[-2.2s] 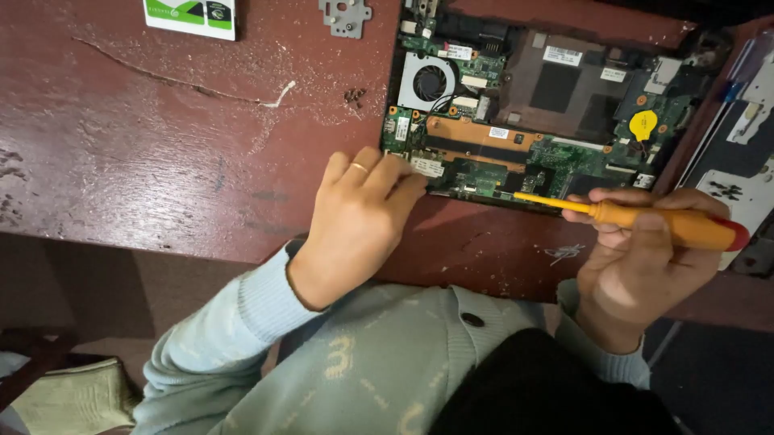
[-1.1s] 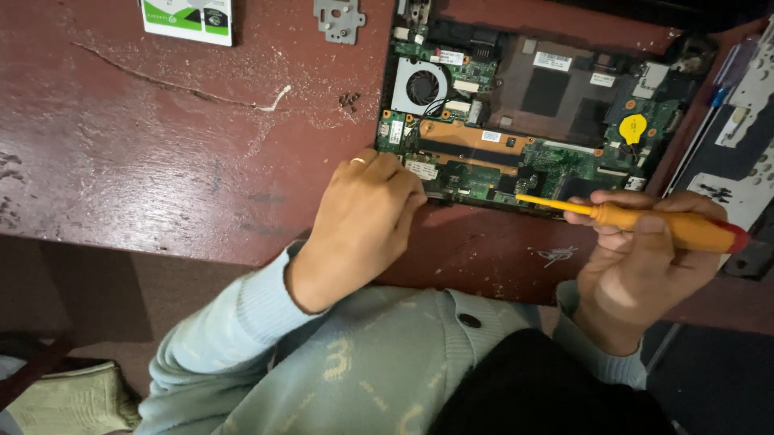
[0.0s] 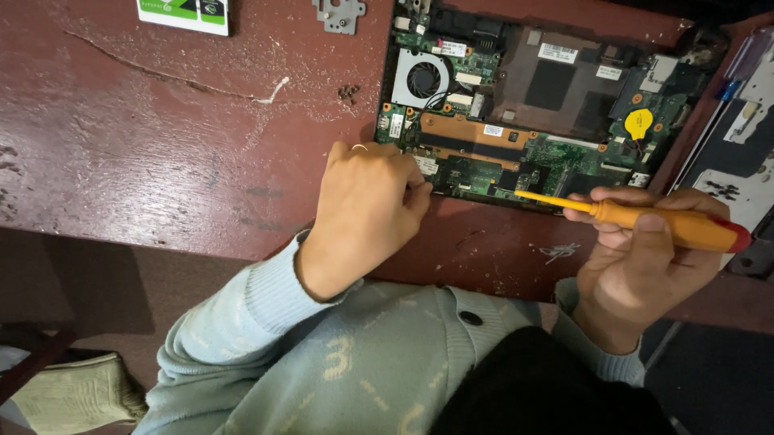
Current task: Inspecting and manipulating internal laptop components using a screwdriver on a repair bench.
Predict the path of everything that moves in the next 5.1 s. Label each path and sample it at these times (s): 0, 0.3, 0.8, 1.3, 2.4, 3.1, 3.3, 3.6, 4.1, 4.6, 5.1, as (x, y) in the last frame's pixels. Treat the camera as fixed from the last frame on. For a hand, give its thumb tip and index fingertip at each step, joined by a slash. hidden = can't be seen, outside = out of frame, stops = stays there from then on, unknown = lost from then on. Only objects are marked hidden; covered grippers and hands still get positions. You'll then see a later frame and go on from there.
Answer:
yellow screwdriver with red cap: (641, 219) (600, 224) (581, 227) (590, 230) (571, 228) (620, 228) (618, 229) (619, 230) (628, 229) (627, 226) (622, 227)
left hand: (415, 185)/(407, 193) (415, 187)/(404, 202) (419, 182)/(409, 193) (410, 177)/(403, 199) (400, 180)/(413, 189) (423, 177)/(403, 186) (418, 176)/(402, 189) (405, 182)/(406, 196) (394, 195)/(404, 208) (393, 189)/(410, 208) (429, 183)/(425, 185)
right hand: (648, 202)/(660, 200) (597, 221)/(614, 212) (575, 224)/(599, 211) (584, 226)/(597, 216) (560, 225)/(584, 211) (615, 211)/(615, 211) (614, 219)/(622, 212) (613, 226)/(627, 212) (626, 219)/(623, 219) (623, 218)/(626, 212) (614, 221)/(624, 209)

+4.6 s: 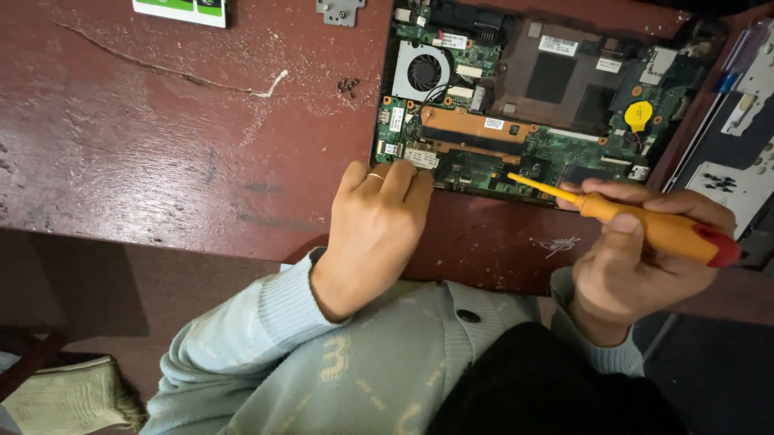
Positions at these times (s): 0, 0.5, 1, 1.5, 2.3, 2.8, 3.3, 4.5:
yellow screwdriver with red cap: (629, 217) (624, 218) (623, 223) (624, 226) (559, 225) (541, 220) (564, 212) (616, 210)
left hand: (392, 184)/(410, 203) (429, 177)/(426, 180) (408, 171)/(412, 192) (411, 170)/(413, 196) (415, 180)/(406, 184) (410, 169)/(402, 195) (418, 171)/(410, 189) (428, 177)/(436, 180)
right hand: (625, 210)/(627, 204) (617, 212)/(625, 201) (622, 217)/(624, 210) (623, 222)/(623, 214) (544, 226)/(576, 210) (524, 214)/(554, 205) (557, 207)/(573, 199) (624, 194)/(629, 192)

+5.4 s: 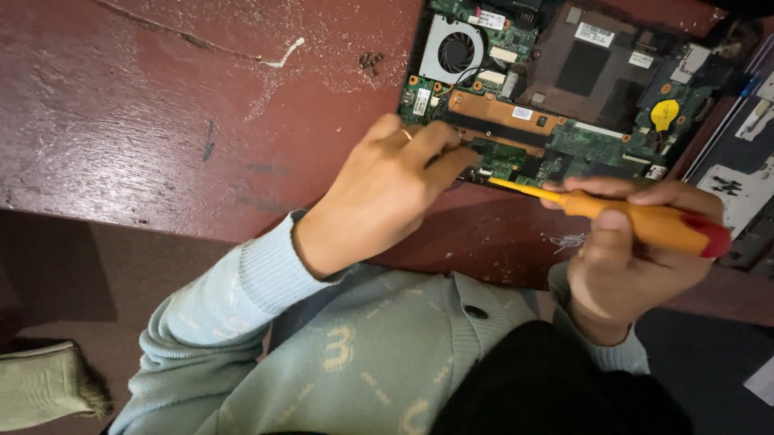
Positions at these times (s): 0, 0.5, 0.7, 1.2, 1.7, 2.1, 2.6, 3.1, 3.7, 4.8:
yellow screwdriver with red cap: (614, 214) (573, 215) (568, 213) (484, 247) (499, 252) (496, 234) (494, 222) (489, 233) (483, 247) (650, 243)
left hand: (438, 161)/(471, 149) (447, 162)/(432, 171) (440, 155)/(430, 173) (458, 201)/(452, 160) (485, 236)/(483, 247) (485, 266)/(534, 226) (484, 262)/(517, 231) (511, 251)/(511, 228) (460, 186)/(548, 40) (433, 186)/(542, 32)
right hand: (612, 201)/(607, 201) (555, 215)/(588, 198) (548, 211)/(584, 197) (441, 235)/(498, 243) (556, 288)/(476, 280) (448, 323)/(481, 163) (438, 299)/(516, 174) (446, 305)/(506, 218) (456, 257)/(468, 261) (734, 263)/(644, 250)

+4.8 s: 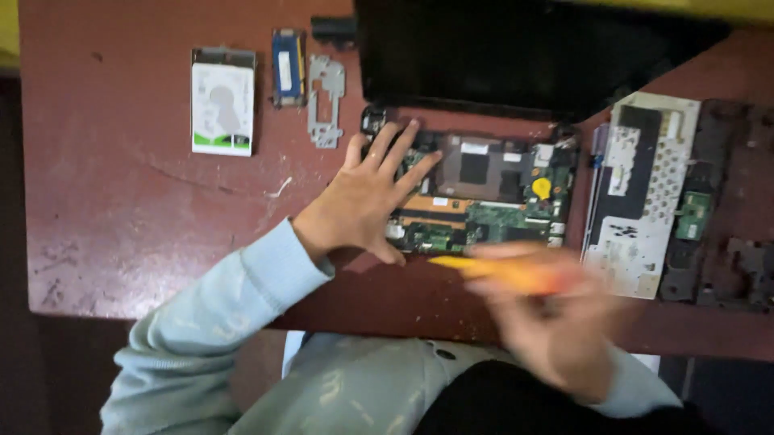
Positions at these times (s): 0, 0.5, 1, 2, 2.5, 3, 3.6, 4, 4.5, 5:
yellow screwdriver with red cap: (508, 273) (599, 196) (586, 176) (635, 226) (657, 239) (585, 275) (569, 273) (536, 204) (445, 146) (433, 156)
tiny dark screw: hidden hidden hidden hidden (349, 189) (406, 242) (400, 228) hidden hidden hidden
left hand: (398, 266)/(440, 154) (398, 272)/(438, 159) (364, 260)/(343, 137) (310, 180)/(317, 183) (344, 191)/(336, 187) (402, 243)/(382, 222) (397, 234)/(376, 224) (415, 220)/(376, 137) (406, 204)/(384, 158) (426, 195)/(424, 117)
right hand: (557, 277)/(509, 279) (596, 180)/(610, 149) (589, 185)/(594, 153) (640, 208)/(662, 213) (667, 225)/(636, 237) (607, 284)/(676, 238) (569, 278)/(594, 252) (530, 211)/(571, 189) (440, 157)/(460, 133) (407, 174)/(495, 164)

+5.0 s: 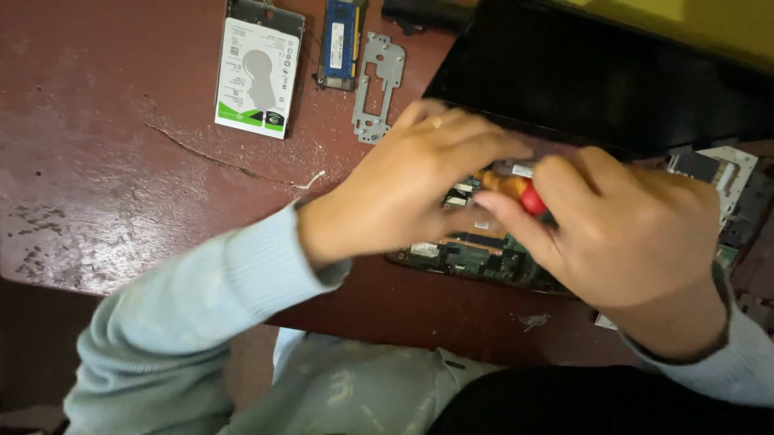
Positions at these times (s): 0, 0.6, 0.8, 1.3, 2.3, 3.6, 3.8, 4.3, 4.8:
yellow screwdriver with red cap: (513, 190) (515, 178) (513, 178) (520, 173) (502, 184) (587, 255) (603, 291) (602, 335) (590, 328)
tiny dark screw: hidden hidden hidden hidden hidden (431, 211) (466, 217) (488, 237) (493, 233)
left hand: (498, 232)/(521, 152) (506, 200)/(538, 171) (509, 223)/(548, 149) (509, 197)/(516, 179) (424, 211)/(436, 151) (420, 210)/(402, 206) (450, 212)/(456, 154) (480, 233)/(487, 211) (487, 244)/(495, 197)
right hand: (478, 203)/(583, 214) (506, 229)/(538, 162) (493, 203)/(571, 190) (491, 212)/(564, 173) (493, 190)/(506, 184) (629, 259)/(641, 256) (646, 312)/(652, 304) (636, 366)/(647, 363) (601, 341)/(603, 339)

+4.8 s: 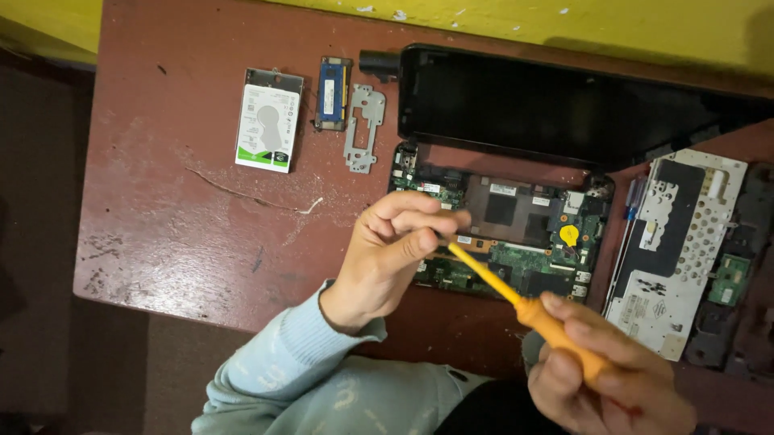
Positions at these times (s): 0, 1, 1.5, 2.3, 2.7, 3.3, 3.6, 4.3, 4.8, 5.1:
yellow screwdriver with red cap: (544, 324) (515, 215) (491, 221) (482, 218) (483, 218) (479, 207) (481, 216) (456, 211) (477, 221) (515, 232)
left hand: (431, 244)/(439, 204) (420, 226)/(417, 204) (417, 225)/(416, 206) (482, 241)/(488, 215) (484, 240)/(486, 219) (477, 236)/(518, 190) (477, 222)/(508, 220) (426, 254)/(459, 177) (350, 225)/(348, 196) (357, 215)/(363, 199)
right hand: (555, 336)/(557, 334) (510, 214)/(534, 224) (481, 228)/(502, 230) (486, 281)/(486, 190) (459, 244)/(522, 227) (499, 223)/(491, 208) (500, 244)/(483, 198) (484, 243)/(457, 222) (474, 231)/(483, 218) (524, 241)/(535, 224)

